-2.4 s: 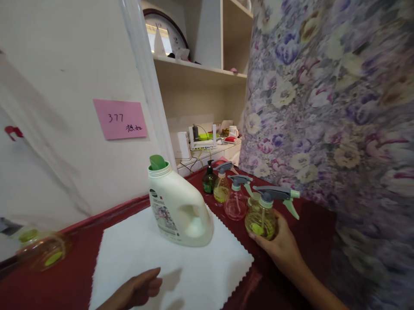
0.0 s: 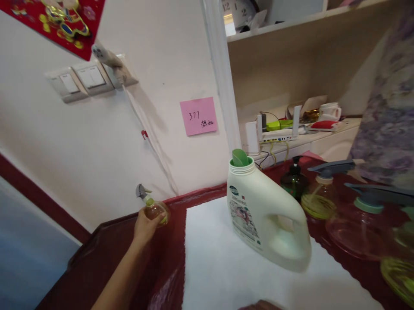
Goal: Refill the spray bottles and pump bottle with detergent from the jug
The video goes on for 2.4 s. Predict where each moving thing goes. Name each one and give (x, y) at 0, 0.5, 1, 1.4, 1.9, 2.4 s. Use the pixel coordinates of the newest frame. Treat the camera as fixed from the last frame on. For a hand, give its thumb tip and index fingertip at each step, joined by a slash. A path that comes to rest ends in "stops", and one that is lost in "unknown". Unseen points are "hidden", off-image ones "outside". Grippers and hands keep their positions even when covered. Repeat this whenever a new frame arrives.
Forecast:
small yellow bottle: (157, 213) (206, 271) outside (227, 309) (231, 309) (233, 308)
grey trigger spray head with tube: (143, 193) (168, 234) (203, 256) (172, 259) (58, 287) hidden
left hand: (163, 211)/(150, 206) (214, 288)/(197, 248) (218, 308)/(210, 261) (187, 283)/(180, 255) (98, 304)/(94, 259) unknown

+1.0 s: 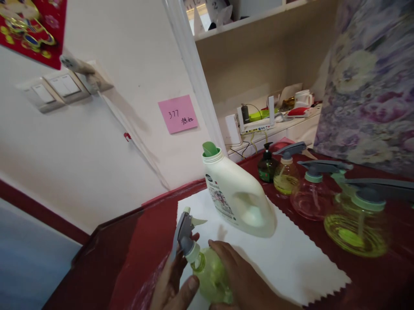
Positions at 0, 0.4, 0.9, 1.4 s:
grey trigger spray head with tube: (185, 235) (157, 240) (60, 267) hidden
left hand: (191, 267)/(190, 238) (166, 253)/(164, 237) (94, 275)/(88, 246) unknown

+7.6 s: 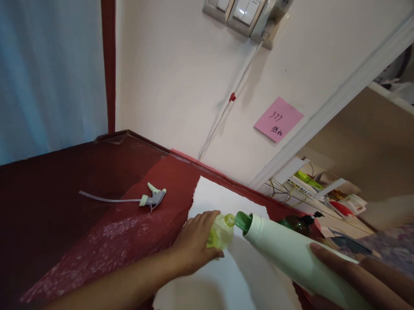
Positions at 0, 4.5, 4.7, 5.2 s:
pale green detergent jug: hidden (301, 260) (301, 262) (294, 227)
left hand: (221, 255)/(220, 214) (218, 247)/(217, 211) (215, 246)/(216, 210) (213, 240)/(212, 207)

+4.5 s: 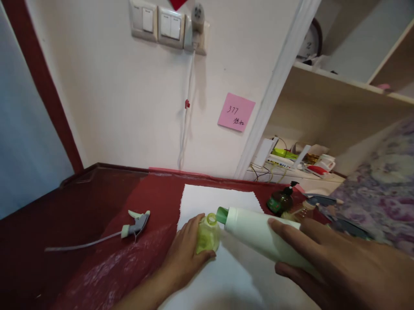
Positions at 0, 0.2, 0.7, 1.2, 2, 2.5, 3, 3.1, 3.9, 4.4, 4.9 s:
grey trigger spray head with tube: (137, 225) (137, 225) (137, 225) (137, 225) (136, 225) (136, 224) (157, 167) (171, 145) (209, 160) (203, 165) (206, 202)
pale green detergent jug: (268, 237) (272, 239) (270, 208) (253, 194) (256, 192) stops
left hand: (210, 252)/(204, 216) (208, 251)/(203, 216) (206, 245)/(199, 213) (203, 243)/(196, 212) (173, 223)/(171, 203) (122, 235)/(133, 221) (163, 179)/(158, 172) (173, 163)/(172, 152) (216, 173)/(209, 171) (211, 179)/(202, 171) (214, 216)/(207, 205)
right hand: (284, 266)/(274, 230) (291, 265)/(282, 229) (279, 197)/(282, 185) (268, 194)/(271, 185) (204, 243)/(210, 213) (204, 243)/(209, 215) (203, 244)/(208, 214) (202, 244)/(208, 214) (201, 244)/(209, 213) stops

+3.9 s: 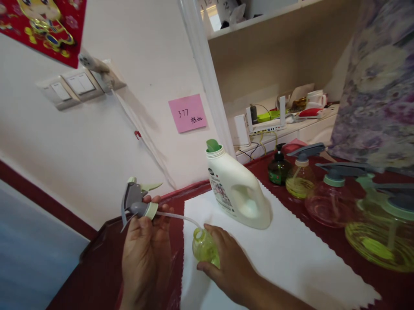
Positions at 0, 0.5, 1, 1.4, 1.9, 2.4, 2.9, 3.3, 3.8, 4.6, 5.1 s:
small yellow bottle: (206, 247) (206, 247) (206, 246) (207, 246) (210, 246) (205, 260) (206, 259) (200, 263) stops
grey trigger spray head with tube: (135, 201) (140, 206) (187, 223) (192, 223) (194, 223) (194, 234) (196, 236) (195, 237) (193, 237) stops
left hand: (149, 209)/(151, 206) (153, 215)/(151, 206) (197, 235)/(193, 223) (200, 235)/(198, 224) (199, 235)/(198, 223) (200, 238)/(202, 224) (208, 247)/(204, 226) (208, 246)/(198, 231) (201, 246)/(203, 234) (204, 245)/(201, 230) (200, 243)/(203, 233)
right hand: (203, 265)/(203, 227) (203, 266)/(203, 227) (203, 266)/(203, 225) (203, 266)/(202, 227) (203, 261)/(208, 220) (194, 231)/(188, 233) (196, 234)/(194, 238) stops

